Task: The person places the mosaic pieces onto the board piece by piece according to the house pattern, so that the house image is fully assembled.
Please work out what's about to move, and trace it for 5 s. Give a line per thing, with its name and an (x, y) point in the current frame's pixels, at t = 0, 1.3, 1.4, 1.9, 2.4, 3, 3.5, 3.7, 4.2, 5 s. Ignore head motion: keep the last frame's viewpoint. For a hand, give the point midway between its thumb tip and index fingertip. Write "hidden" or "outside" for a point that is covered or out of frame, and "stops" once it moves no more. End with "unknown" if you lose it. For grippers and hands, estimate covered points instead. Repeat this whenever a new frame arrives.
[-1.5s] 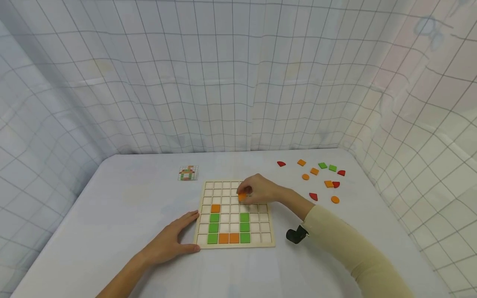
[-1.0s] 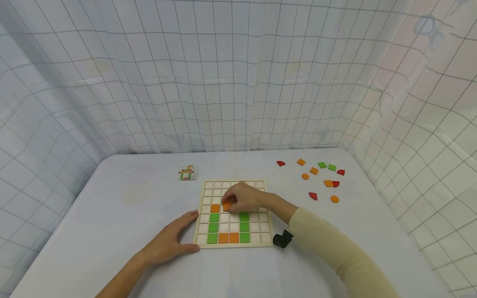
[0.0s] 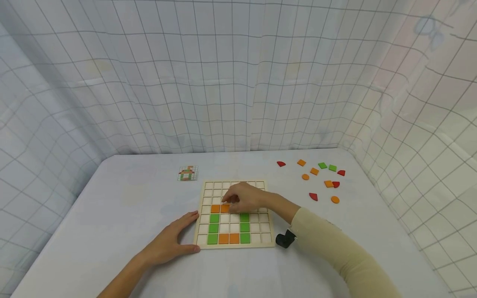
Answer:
orange square tile: (329, 184) hidden hidden hidden (328, 183) (324, 179) (301, 178) (293, 179) (275, 184) (242, 201)
right hand: (219, 207) (289, 181) (296, 179) (315, 180) (319, 183) (314, 179) (293, 179) (285, 180) (267, 185) (234, 203)

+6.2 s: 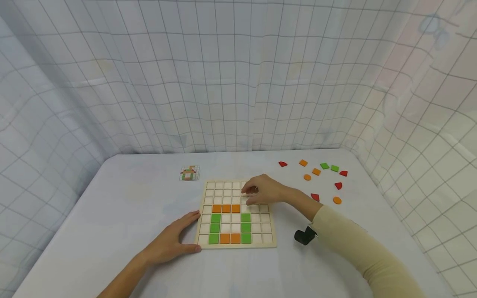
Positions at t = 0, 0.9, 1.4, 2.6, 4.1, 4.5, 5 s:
orange square tile: (316, 171) (316, 171) (316, 171) (316, 170) (272, 183) (259, 195) (247, 206)
right hand: (237, 199) (285, 158) (301, 164) (307, 169) (263, 185) (249, 197) (238, 208)

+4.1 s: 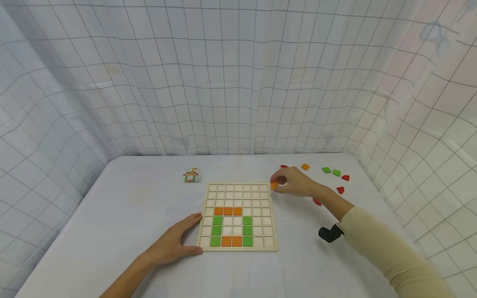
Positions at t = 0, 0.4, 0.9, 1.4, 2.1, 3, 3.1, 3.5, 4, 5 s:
orange square tile: (274, 185) (261, 198) (249, 209) stops
red quarter-circle tile: (284, 166) (284, 166) (284, 166) (284, 166) (284, 166) (284, 166) (284, 166) (284, 166) (285, 167) (274, 170)
right hand: (265, 187) (251, 199) (239, 211) (238, 212) (238, 210) (272, 168) (274, 167) (276, 166) (276, 167) (266, 172)

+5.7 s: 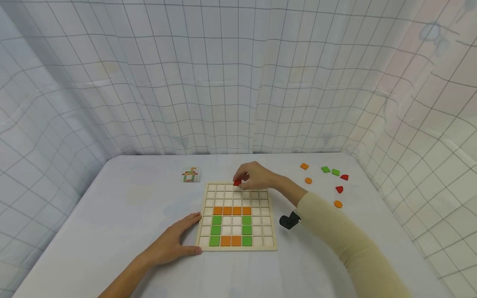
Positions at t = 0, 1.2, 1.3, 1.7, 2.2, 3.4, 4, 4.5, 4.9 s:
red quarter-circle tile: (237, 182) (210, 206) (210, 207) (208, 210) stops
right hand: (230, 184) (201, 208) (201, 209) (200, 211) (200, 212) (249, 190) (288, 191) (310, 195) (306, 200)

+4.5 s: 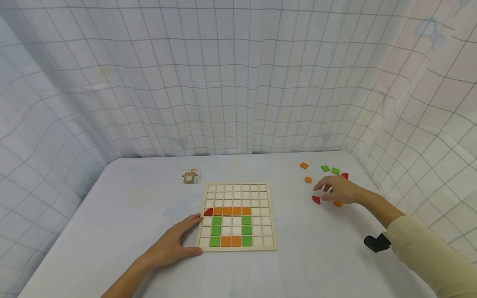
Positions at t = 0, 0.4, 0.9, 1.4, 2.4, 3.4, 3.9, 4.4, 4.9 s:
red quarter-circle tile: (316, 199) (316, 199) (315, 198) (299, 194) (255, 206) (255, 211) stops
right hand: (309, 194) (306, 200) (306, 199) (290, 197) (247, 210) (247, 212) (251, 211) (267, 196) (285, 178)

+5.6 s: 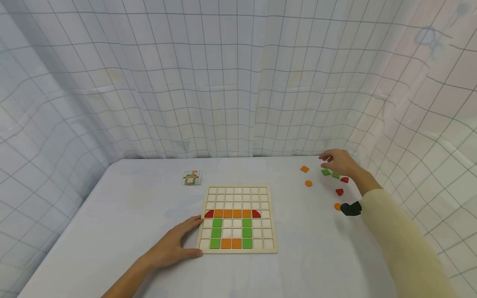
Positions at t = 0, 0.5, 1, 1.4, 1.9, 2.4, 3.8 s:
green square tile: (326, 172) (326, 172) (325, 172) (323, 172) (315, 168) (294, 170) (237, 196)
right hand: (312, 162) (317, 170) (315, 173) (312, 173) (303, 169) (284, 171) (227, 197)

